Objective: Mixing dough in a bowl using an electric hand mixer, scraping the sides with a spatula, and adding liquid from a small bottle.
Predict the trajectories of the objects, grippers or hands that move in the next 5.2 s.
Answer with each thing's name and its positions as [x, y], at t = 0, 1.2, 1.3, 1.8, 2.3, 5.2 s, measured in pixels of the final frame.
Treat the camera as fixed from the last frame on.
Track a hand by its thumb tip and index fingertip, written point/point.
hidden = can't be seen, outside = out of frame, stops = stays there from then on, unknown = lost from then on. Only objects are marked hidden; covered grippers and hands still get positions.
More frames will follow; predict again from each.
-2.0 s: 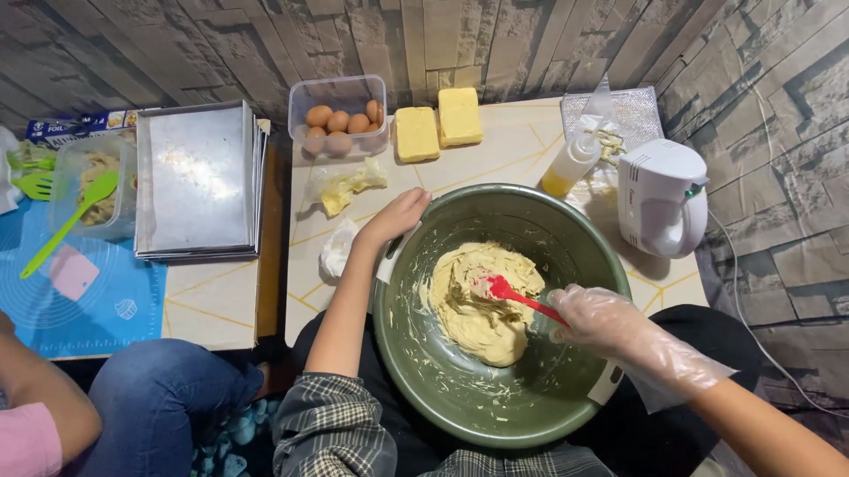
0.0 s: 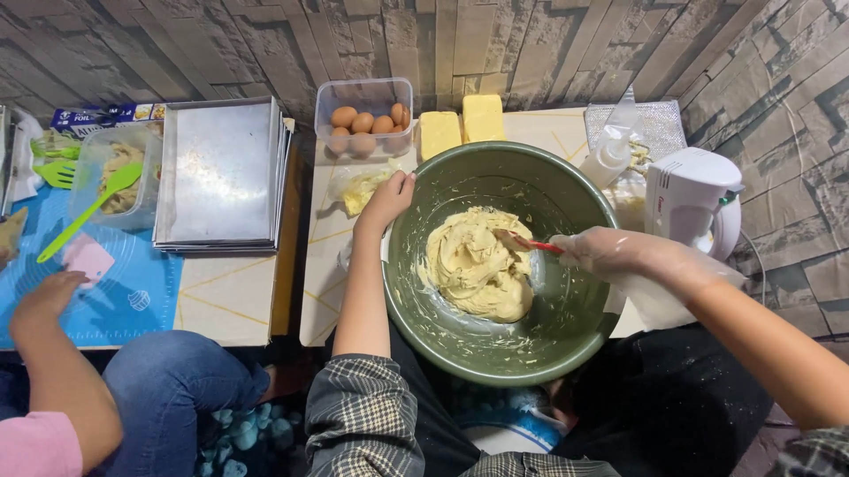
red spatula: [540, 246] [515, 233] [489, 255] [534, 305] [489, 252] [581, 227]
left hand: [413, 179]/[407, 193] [414, 180]/[409, 194] [415, 180]/[409, 194] [416, 180]/[413, 191] [413, 181]/[417, 175] [414, 180]/[416, 173]
right hand: [567, 261]/[551, 250] [531, 256]/[523, 248] [502, 269]/[497, 267] [559, 306]/[535, 293] [502, 244]/[503, 245] [675, 256]/[633, 250]

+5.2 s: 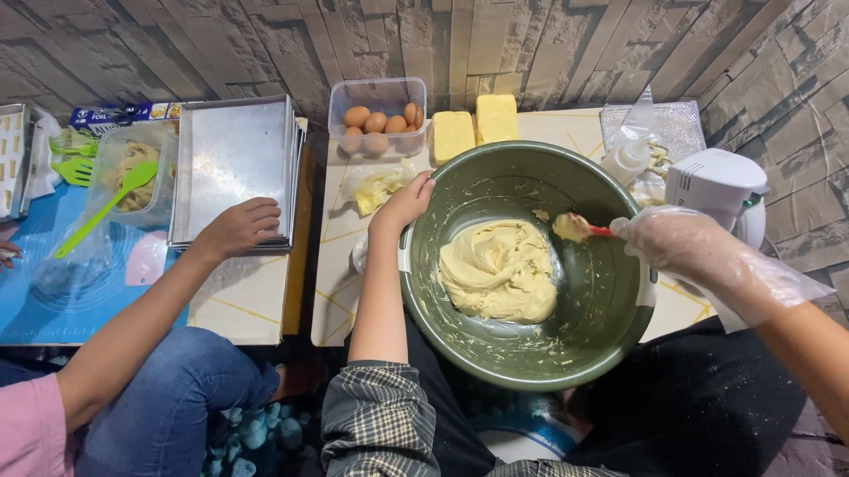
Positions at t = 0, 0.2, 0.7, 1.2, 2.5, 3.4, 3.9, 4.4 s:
red spatula: [601, 231] [601, 233] [500, 248] [556, 297] [544, 228] [538, 266] [527, 221] [512, 223]
right hand: [701, 261]/[655, 254] [695, 257]/[649, 248] [538, 273]/[532, 269] [625, 312]/[601, 290] [571, 257]/[562, 245] [588, 273]/[567, 266] [581, 219]/[556, 220] [532, 224]/[542, 243]

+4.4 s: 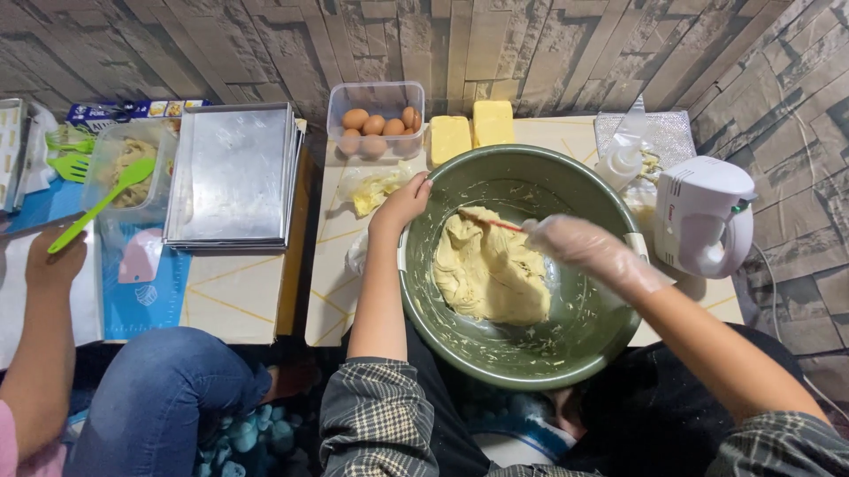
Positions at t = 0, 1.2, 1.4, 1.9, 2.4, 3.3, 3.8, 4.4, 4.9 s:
red spatula: [505, 225] [581, 313] [572, 307] [528, 283] [493, 258] [513, 239] [493, 214] [504, 246] [491, 283]
right hand: [524, 226]/[534, 245] [630, 302]/[604, 286] [613, 305]/[612, 290] [560, 278]/[556, 273] [531, 240]/[531, 251] [540, 214]/[551, 200] [516, 200]/[513, 186] [521, 254]/[524, 256] [511, 285]/[503, 286]

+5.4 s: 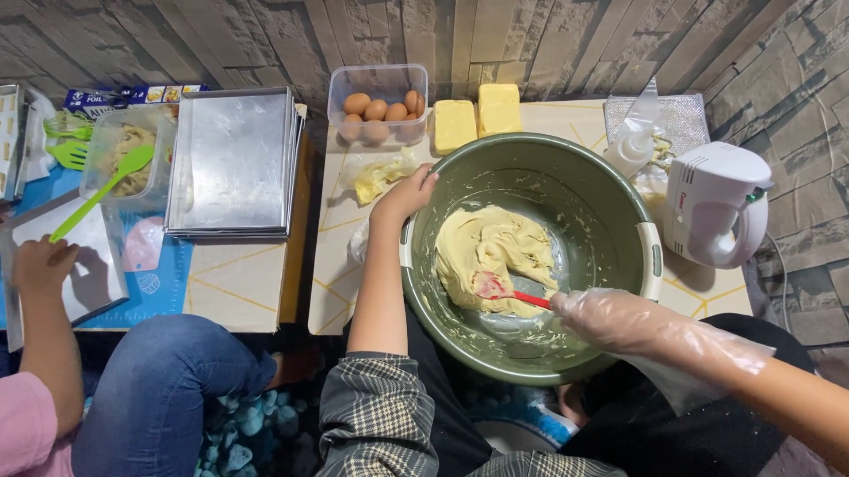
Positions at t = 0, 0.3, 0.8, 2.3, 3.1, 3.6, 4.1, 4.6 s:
red spatula: [531, 299] [576, 309] [576, 271] [596, 322] stops
plastic squeeze bottle with yellow liquid: [629, 151] [629, 151] [629, 151] [629, 151] [642, 120] [593, 144] [580, 139] [619, 125]
left hand: [434, 174]/[432, 167] [434, 175]/[432, 166] [432, 175]/[430, 166] [432, 174]/[428, 165] [434, 175]/[431, 166] [433, 175]/[430, 166] [432, 174]/[430, 167] [450, 176]/[441, 147]
right hand: [574, 328]/[564, 312] [611, 313]/[605, 345] [607, 287]/[619, 306] [687, 138]/[702, 159] [684, 71]/[702, 94] [605, 131]/[613, 139] [577, 153]/[573, 170] [673, 59]/[660, 77]

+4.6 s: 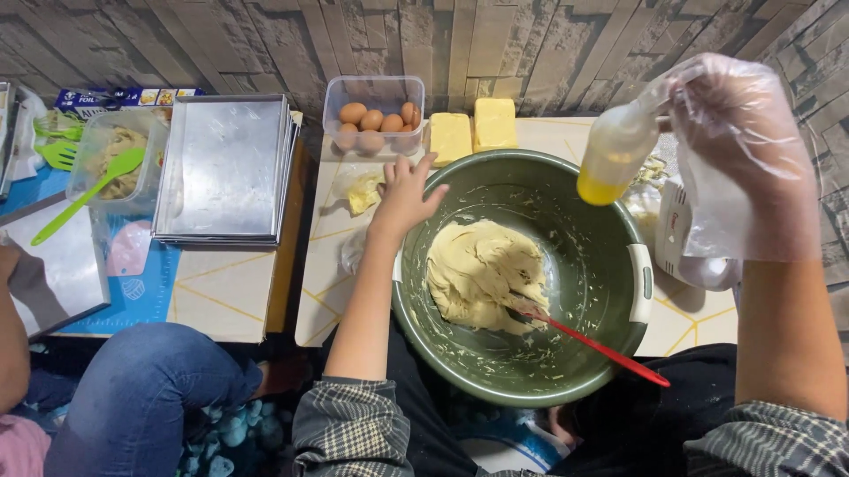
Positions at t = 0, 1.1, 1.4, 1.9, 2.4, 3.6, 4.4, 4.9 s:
plastic squeeze bottle with yellow liquid: [617, 150] [524, 205] [558, 232] [575, 264] [568, 261] [568, 257] [591, 235] [634, 91]
left hand: [447, 190]/[439, 161] [498, 235]/[490, 165] [436, 201]/[423, 176] [431, 216]/[421, 185] [431, 216]/[420, 185] [431, 216]/[421, 184] [431, 216]/[420, 184] [383, 205]/[373, 179]
right hand: [672, 85]/[659, 103] [515, 283]/[506, 221] [572, 282]/[567, 233] [600, 310]/[618, 261] [589, 308]/[604, 251] [584, 302]/[603, 248] [601, 277]/[603, 233] [606, 119]/[631, 75]

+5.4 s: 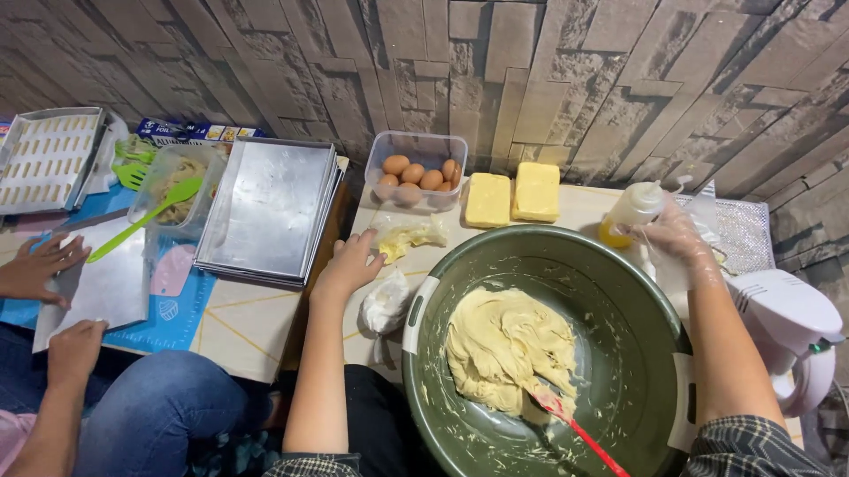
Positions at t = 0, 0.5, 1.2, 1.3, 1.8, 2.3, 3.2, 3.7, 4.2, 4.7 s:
red spatula: [585, 437] [585, 437] [590, 373] [579, 364] [573, 312] [511, 385] [581, 308] [529, 411] [530, 333] [595, 311]
left hand: [382, 254]/[374, 231] [413, 256]/[409, 239] [453, 258]/[462, 253] [454, 258]/[463, 253] [455, 258]/[462, 254] [461, 255]/[457, 256] [469, 257]/[471, 251] [469, 256]/[471, 245] [471, 256]/[471, 253] [470, 259]/[470, 258]
right hand: [620, 232]/[640, 194] [647, 291]/[663, 283] [648, 397]/[651, 386] [632, 387]/[636, 385] [626, 323]/[615, 324] [537, 399]/[545, 410] [600, 321]/[606, 329] [573, 406]/[574, 390] [553, 332]/[554, 342] [632, 322]/[634, 320]

